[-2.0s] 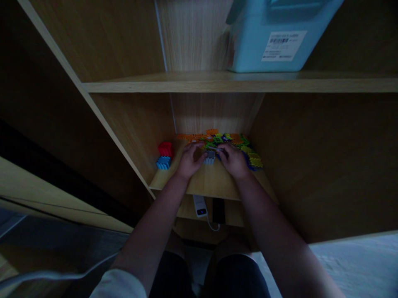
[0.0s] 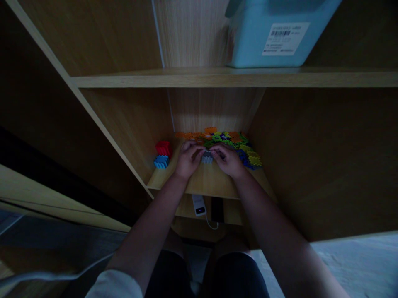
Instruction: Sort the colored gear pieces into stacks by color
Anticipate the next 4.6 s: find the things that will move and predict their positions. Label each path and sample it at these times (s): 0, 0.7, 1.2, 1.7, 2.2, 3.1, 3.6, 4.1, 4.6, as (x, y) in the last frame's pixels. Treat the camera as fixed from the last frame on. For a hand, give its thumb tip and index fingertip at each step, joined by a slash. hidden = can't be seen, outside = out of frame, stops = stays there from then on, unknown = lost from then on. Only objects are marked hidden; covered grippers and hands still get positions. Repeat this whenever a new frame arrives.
gray gear piece: hidden hidden hidden hidden hidden (226, 144) (208, 150) stops
left hand: (204, 151)/(205, 149) (203, 152)/(205, 150) (204, 158)/(203, 144) (206, 159)/(203, 145) (206, 159)/(203, 146) (199, 157)/(200, 147) (206, 153)/(206, 144) stops
right hand: (212, 153)/(209, 152) (211, 153)/(210, 151) (212, 155)/(212, 151) (211, 157)/(212, 152) (211, 157)/(211, 152) (227, 148)/(230, 148) (212, 156)/(214, 154) (213, 155)/(212, 153) (212, 154)/(211, 151)

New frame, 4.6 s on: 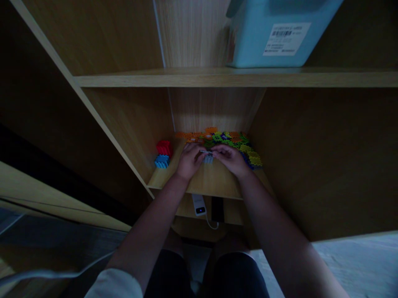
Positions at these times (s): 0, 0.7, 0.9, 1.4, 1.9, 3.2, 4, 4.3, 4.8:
left hand: (207, 153)/(207, 153) (207, 159)/(205, 146) (207, 158)/(204, 146) (207, 158)/(205, 146) (205, 158)/(205, 146) (205, 157)/(204, 146) (198, 151)/(198, 145) stops
right hand: (213, 154)/(211, 151) (212, 155)/(212, 152) (212, 155)/(212, 152) (213, 155)/(212, 153) (211, 156)/(211, 152) (213, 156)/(212, 151) (254, 168)/(252, 163) (260, 170)/(256, 168) (246, 149)/(243, 149)

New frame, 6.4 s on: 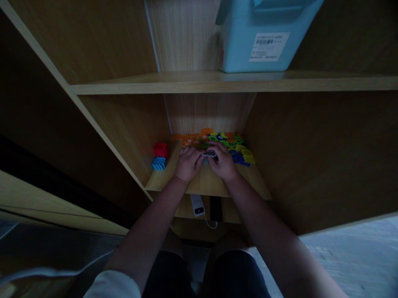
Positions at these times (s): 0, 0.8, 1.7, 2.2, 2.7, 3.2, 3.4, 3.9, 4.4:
left hand: (204, 156)/(205, 153) (202, 154)/(201, 151) (201, 155)/(203, 152) (201, 154)/(202, 152) (197, 152)/(198, 146) (203, 159)/(201, 146) (204, 158)/(201, 146) (204, 157)/(200, 147) (193, 154)/(195, 148)

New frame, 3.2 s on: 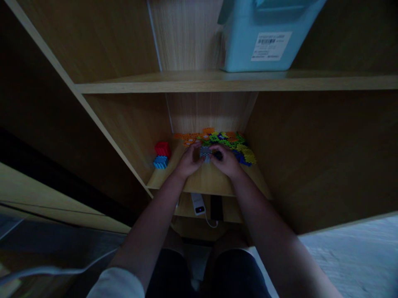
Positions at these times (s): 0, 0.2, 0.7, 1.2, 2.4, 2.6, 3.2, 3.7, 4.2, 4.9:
left hand: (205, 158)/(202, 145) (205, 157)/(202, 145) (205, 156)/(202, 146) (194, 153)/(196, 147) (191, 152)/(195, 148) (190, 151)/(193, 147) (189, 148)/(190, 147) (185, 149)/(187, 146) (187, 149)/(190, 146) (188, 150)/(191, 147)
right hand: (210, 155)/(209, 150) (210, 155)/(209, 151) (211, 156)/(209, 151) (208, 162)/(210, 148) (206, 160)/(207, 149) (206, 164)/(210, 145) (204, 167)/(206, 148) (213, 153)/(216, 145) (219, 143)/(225, 137) (233, 138)/(241, 137)

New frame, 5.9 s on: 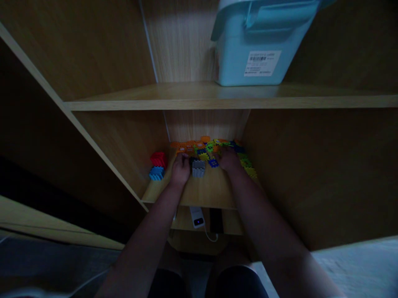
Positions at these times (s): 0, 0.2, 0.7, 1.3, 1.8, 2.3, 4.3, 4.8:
stack of gray gear pieces: (198, 169) (198, 169) (198, 169) (197, 171) (159, 186) (149, 186) stops
left hand: (185, 159)/(188, 157) (185, 159)/(188, 157) (184, 159)/(187, 157) (179, 183)/(181, 179) (191, 296)/(197, 291) outside unknown
right hand: (215, 153)/(219, 148) (220, 153)/(224, 147) (216, 150)/(209, 151) (199, 181)/(202, 159) (164, 198)/(168, 171) (154, 198)/(159, 173) (150, 199)/(156, 175) (162, 202)/(165, 181)

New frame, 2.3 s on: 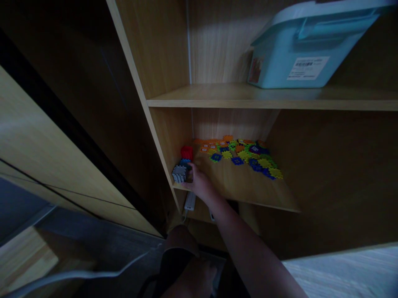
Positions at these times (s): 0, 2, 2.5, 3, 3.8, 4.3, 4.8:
dark blue gear piece: (216, 156) (216, 156) (216, 156) (216, 156) (219, 158) (220, 157) (222, 163)
dark blue gear piece: (237, 161) (237, 161) (237, 161) (237, 161) (239, 165) (246, 166) (253, 172)
right hand: (182, 184)/(187, 164) (180, 185)/(185, 165) (191, 188)/(194, 171) (232, 171)/(232, 168) (235, 170)/(237, 168) (240, 166)/(246, 164) (249, 165)/(244, 159)

